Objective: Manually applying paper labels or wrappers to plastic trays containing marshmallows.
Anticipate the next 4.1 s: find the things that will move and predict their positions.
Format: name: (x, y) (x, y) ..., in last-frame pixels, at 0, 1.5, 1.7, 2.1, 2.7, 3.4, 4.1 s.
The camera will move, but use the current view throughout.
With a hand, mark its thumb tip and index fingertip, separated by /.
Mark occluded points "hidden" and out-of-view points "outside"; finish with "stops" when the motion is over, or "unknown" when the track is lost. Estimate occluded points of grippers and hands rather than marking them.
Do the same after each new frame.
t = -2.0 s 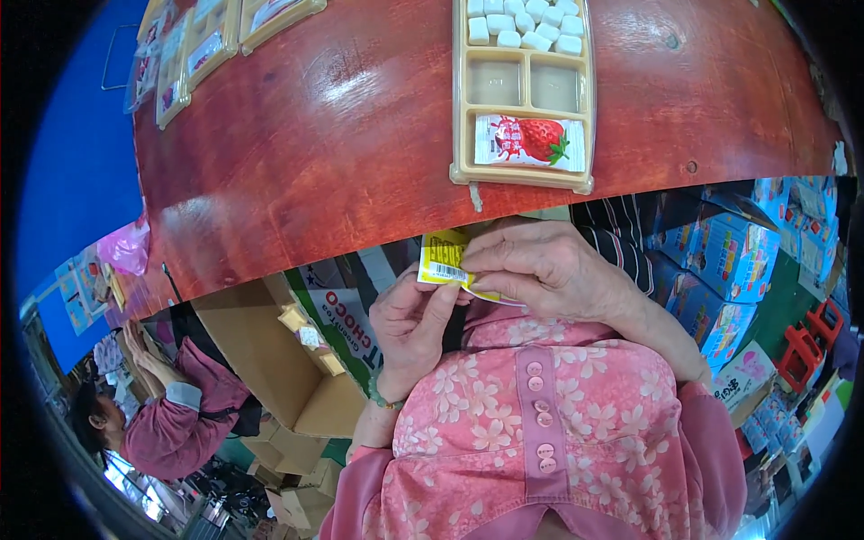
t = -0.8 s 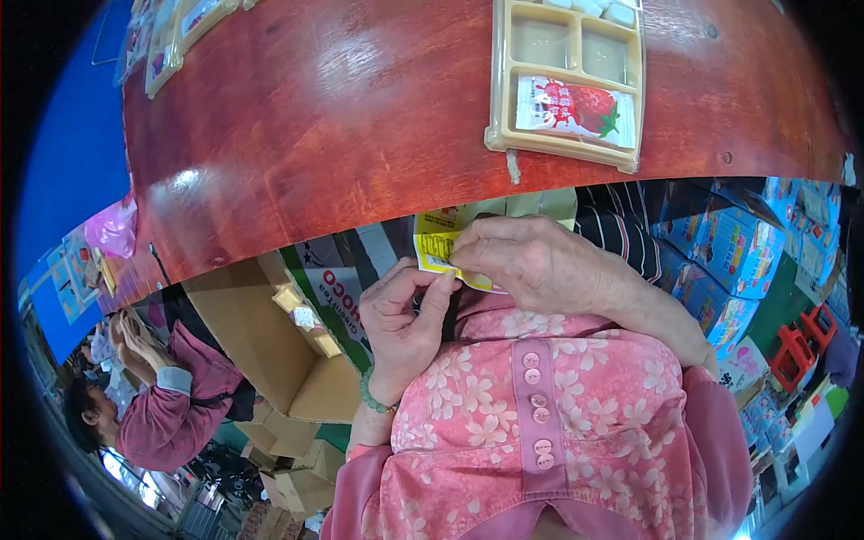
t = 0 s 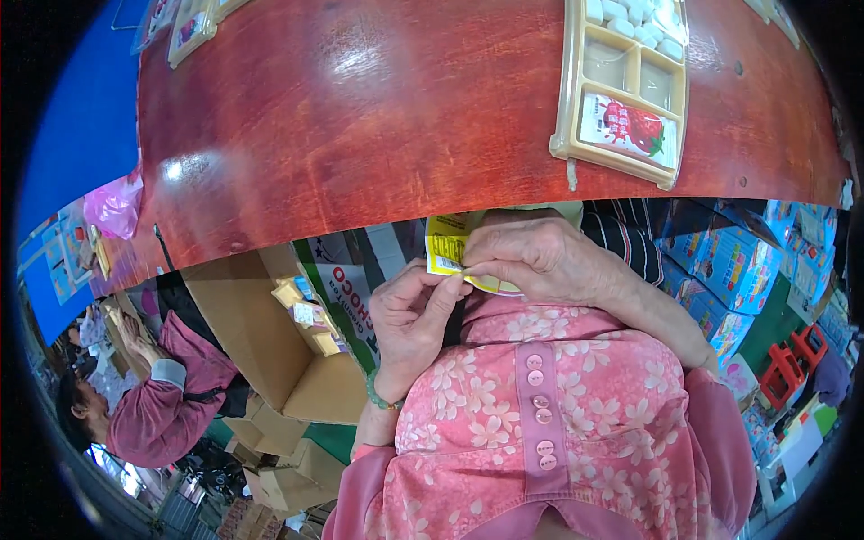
yellow label strip: (448, 244) (552, 230) (464, 296) (360, 322) (492, 346) (619, 82) (627, 90)
yellow backing sheet with pink lines: (520, 216) (501, 224) (539, 220) stops
left hand: (455, 280)/(461, 274) (464, 366)/(471, 348) (445, 349)/(457, 310) (339, 379)/(352, 362) (388, 385)/(385, 368) (559, 50)/(530, 63) (560, 60)/(544, 68)
right hand: (481, 276)/(477, 265) (610, 331)/(614, 339) (488, 377)/(481, 382) (438, 445)/(416, 424) (640, 295)/(642, 266) (705, 124)/(710, 107) (713, 132)/(717, 116)

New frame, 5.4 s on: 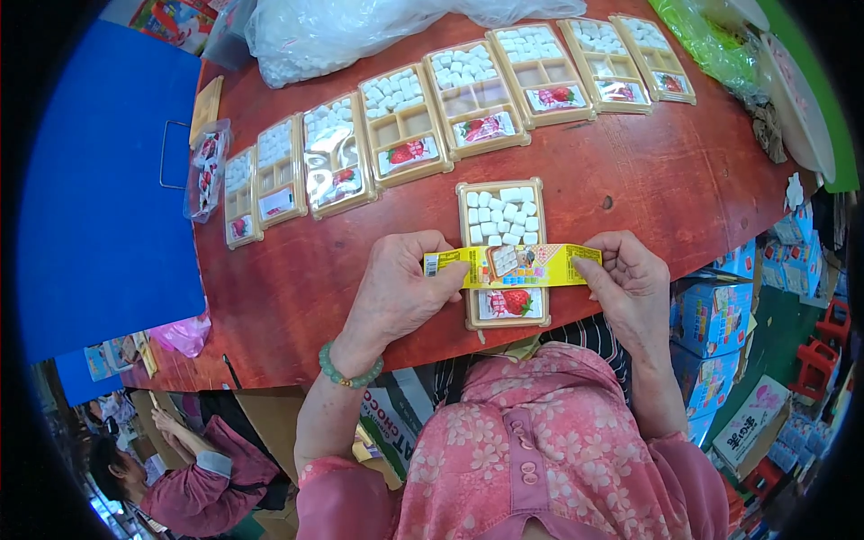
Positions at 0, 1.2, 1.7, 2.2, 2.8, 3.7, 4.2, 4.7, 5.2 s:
yellow label strip: (513, 266) (487, 335) (484, 347) (488, 350) (490, 350) (492, 381) (513, 388) (529, 395) (524, 371)
beige marshmallow tray: (504, 252) (472, 319) (467, 329) (471, 330) (474, 339) (481, 361) (504, 364) (528, 369) (519, 347)
left hand: (466, 265)/(463, 269) (440, 342)/(426, 351) (438, 360)/(425, 375) (450, 365)/(446, 377) (455, 365)/(452, 371) (454, 389)/(441, 396) (473, 390)/(458, 397) (495, 391)/(472, 399) (493, 374)/(475, 386)
right hand: (581, 262)/(584, 251) (552, 322)/(557, 311) (549, 325)/(551, 319) (550, 323)/(553, 315) (553, 317)/(557, 311) (546, 348)/(544, 341) (518, 375)/(495, 352) (530, 370)/(519, 341) (540, 379)/(533, 353)

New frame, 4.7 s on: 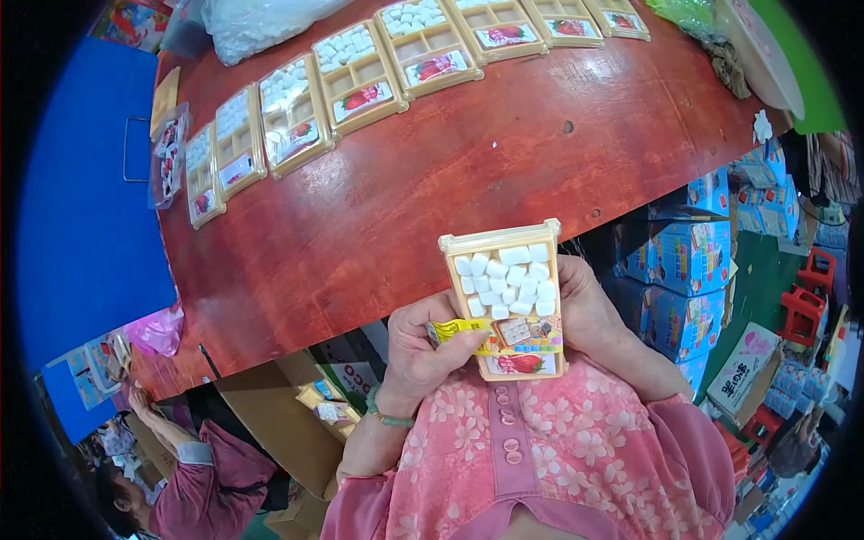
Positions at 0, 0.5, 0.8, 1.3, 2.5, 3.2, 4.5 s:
yellow label strip: (514, 332) (505, 306) (499, 311) (473, 364) (504, 367) (526, 399) hidden
beige marshmallow tray: (509, 301) (496, 278) (496, 280) (528, 323) (548, 415) (568, 376) (310, 402)
left hand: (477, 333)/(454, 344) (472, 313)/(455, 329) (468, 325)/(449, 335) (486, 388)/(480, 355) (492, 413)/(548, 226) (516, 400)/(557, 205) (316, 425)/(309, 420)
right hand: (511, 305)/(495, 275) (523, 312)/(512, 286) (520, 310)/(502, 285) (534, 364)/(506, 340) (545, 402)/(515, 394) (528, 392)/(525, 373) (366, 405)/(315, 358)

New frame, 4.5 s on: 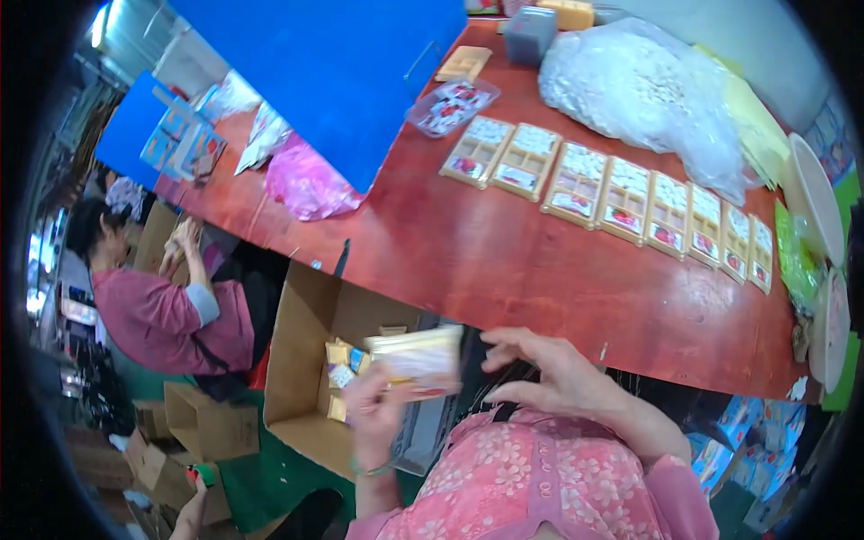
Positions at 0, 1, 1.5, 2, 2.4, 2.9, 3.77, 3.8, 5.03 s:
beige marshmallow tray: (477, 150) (473, 153) (451, 235) (449, 243) stops
beige marshmallow tray: (527, 161) (517, 163) (513, 223) (526, 241) stops
beige marshmallow tray: (576, 184) (577, 180) (570, 201) (575, 217) stops
yellow backing sheet with pink lines: (561, 392) (561, 392) (561, 392) (561, 392) (561, 392) (512, 385) (512, 395) (512, 395) hidden
left hand: (401, 382)/(400, 375) (469, 190)/(459, 154) (464, 287)/(442, 248) (445, 305)/(437, 266) (504, 353)/(504, 354) (473, 366)/(475, 359) (489, 344)/(485, 320) (485, 345)/(481, 320) (394, 286)/(402, 276)
right hand: (499, 394)/(492, 338) (485, 207)/(492, 158) (510, 283)/(491, 229) (546, 313)/(543, 270) (581, 418)/(592, 412) (551, 411)/(551, 394) (599, 364)/(603, 348) (603, 361)/(607, 347) (615, 371)/(620, 366)

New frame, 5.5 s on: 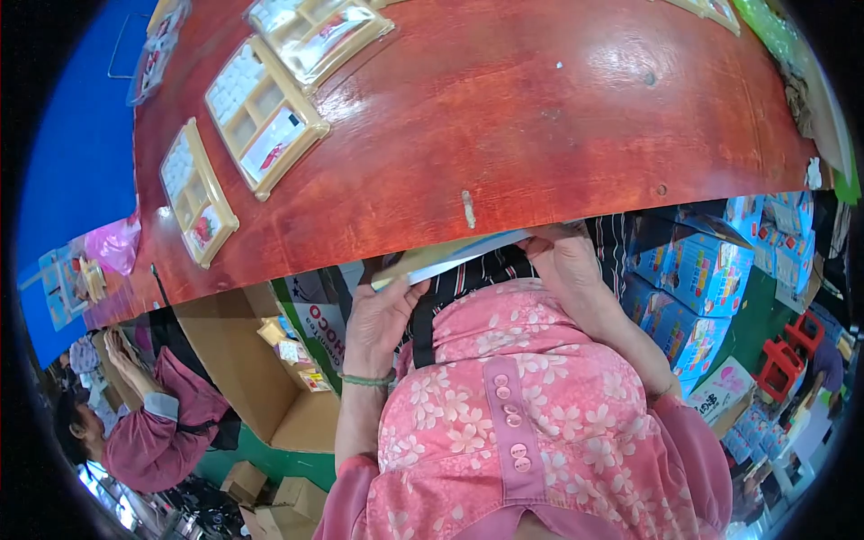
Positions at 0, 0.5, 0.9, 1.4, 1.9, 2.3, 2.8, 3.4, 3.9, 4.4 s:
yellow backing sheet with blue labels: (445, 258) (455, 244) (409, 260) (354, 280) (389, 287) (385, 279) (416, 250) (410, 257) (412, 257) (400, 263)
left hand: (393, 276)/(395, 252) (369, 287)/(407, 278) (441, 251)/(464, 246) (411, 243)/(414, 225) (421, 263)/(426, 247) (420, 247)/(430, 234) (433, 237)/(438, 226) (426, 240)/(430, 228) (426, 240)/(429, 227) (418, 245)/(417, 232)
right hand: (536, 221)/(537, 197) (516, 219)/(509, 202) (489, 245)/(487, 228) (479, 249)/(466, 244) (468, 230)/(460, 205) (434, 379)/(407, 341) unknown

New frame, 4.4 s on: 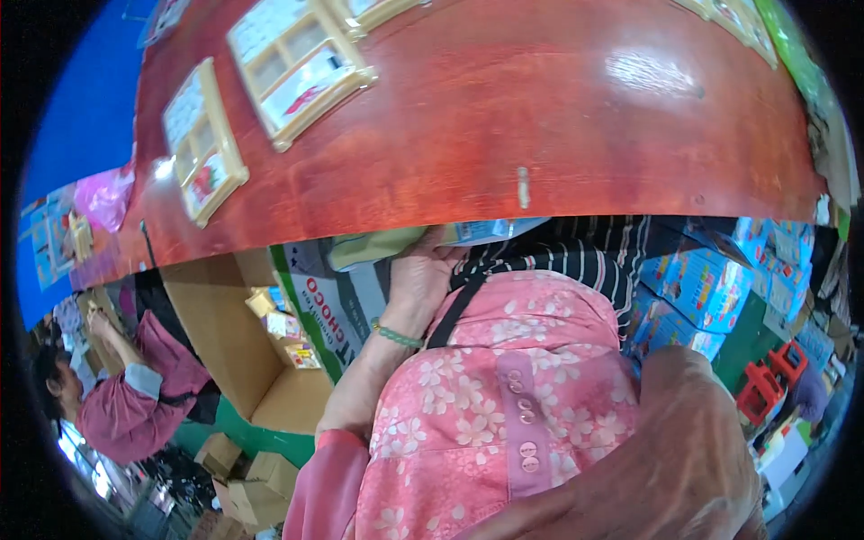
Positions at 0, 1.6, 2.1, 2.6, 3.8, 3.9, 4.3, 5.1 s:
yellow backing sheet with blue labels: (419, 240) (442, 223) (444, 229) (451, 214) (410, 257) (408, 262) (393, 280) (418, 277)
left hand: (443, 222)/(440, 208) (458, 213)/(460, 198) (458, 220)/(459, 203) (450, 214)/(446, 194) (443, 247)/(442, 224) (439, 246)/(439, 226) (431, 285)/(434, 270) (454, 280)/(464, 265)

